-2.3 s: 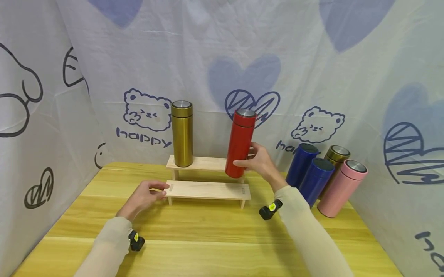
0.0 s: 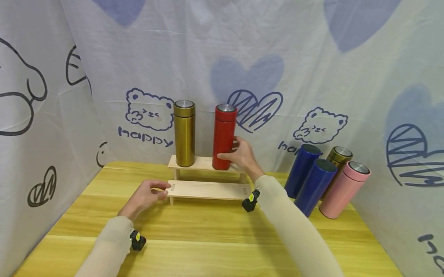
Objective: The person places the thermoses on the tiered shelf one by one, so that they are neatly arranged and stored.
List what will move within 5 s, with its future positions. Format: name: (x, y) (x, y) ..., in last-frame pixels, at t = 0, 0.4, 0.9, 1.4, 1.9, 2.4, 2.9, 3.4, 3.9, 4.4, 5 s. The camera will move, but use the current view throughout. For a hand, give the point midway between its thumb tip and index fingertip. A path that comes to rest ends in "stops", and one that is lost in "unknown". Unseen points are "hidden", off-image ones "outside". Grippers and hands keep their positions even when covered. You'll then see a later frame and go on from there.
right hand: (221, 146) (219, 147) (217, 146) (217, 146) (216, 146) (217, 146) (216, 146) (219, 145) (224, 146) (233, 150) (244, 158)

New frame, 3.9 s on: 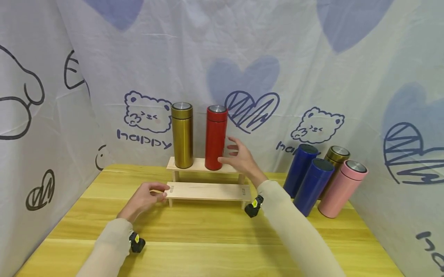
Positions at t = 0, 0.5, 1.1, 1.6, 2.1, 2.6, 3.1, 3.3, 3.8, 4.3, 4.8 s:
right hand: (222, 147) (231, 151) (242, 158) (252, 163) (260, 169) (268, 177) (278, 180) (282, 181) (293, 185) (306, 187) (319, 192)

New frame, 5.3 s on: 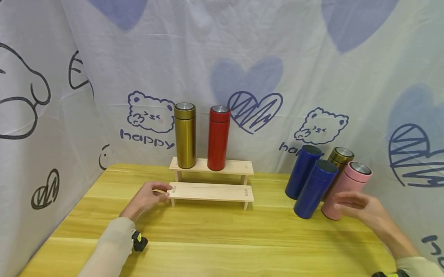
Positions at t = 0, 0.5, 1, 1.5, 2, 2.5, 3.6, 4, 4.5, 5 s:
pink thermos: (346, 191) (346, 191) (346, 191) (346, 191) (346, 191) (346, 191) (346, 191) (348, 192) (354, 191) (356, 189)
right hand: (328, 197) (339, 204) (346, 207) (339, 204) (337, 203) (334, 202) (333, 200) (334, 201) (339, 202) (341, 200)

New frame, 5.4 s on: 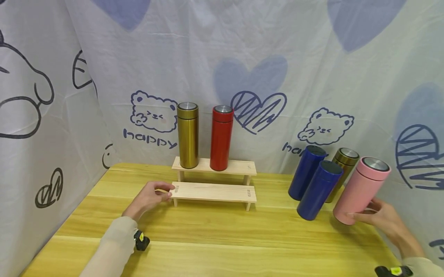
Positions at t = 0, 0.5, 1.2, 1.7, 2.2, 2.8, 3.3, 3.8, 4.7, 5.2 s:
pink thermos: (361, 191) (361, 191) (353, 190) (350, 189) (345, 187) (333, 180) (320, 175) (310, 170) (292, 160) (283, 153)
right hand: (345, 203) (344, 204) (337, 202) (333, 201) (327, 199) (316, 193) (306, 189) (296, 186) (280, 176) (272, 168)

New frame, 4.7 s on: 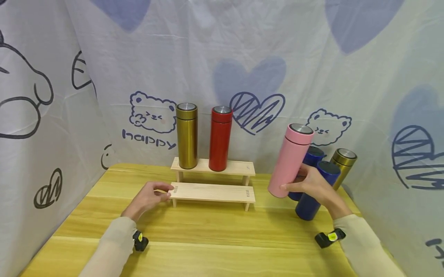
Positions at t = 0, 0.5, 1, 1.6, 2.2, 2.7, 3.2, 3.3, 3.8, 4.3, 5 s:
pink thermos: (291, 161) (282, 153) (273, 146) (264, 141) (255, 139) (250, 140) stops
right hand: (279, 176) (271, 168) (264, 161) (257, 155) (249, 153) (246, 154) stops

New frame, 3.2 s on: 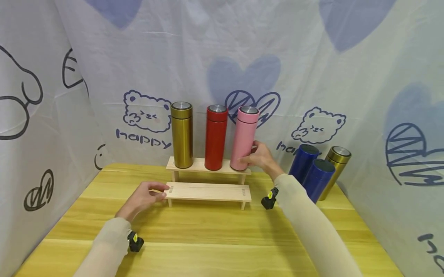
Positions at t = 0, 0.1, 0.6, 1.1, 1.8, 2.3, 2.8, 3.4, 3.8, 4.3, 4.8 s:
right hand: (240, 153) (240, 153) (239, 153) (240, 153) (240, 153) (241, 153) (241, 152) (241, 153) (244, 151) (249, 159) (254, 172)

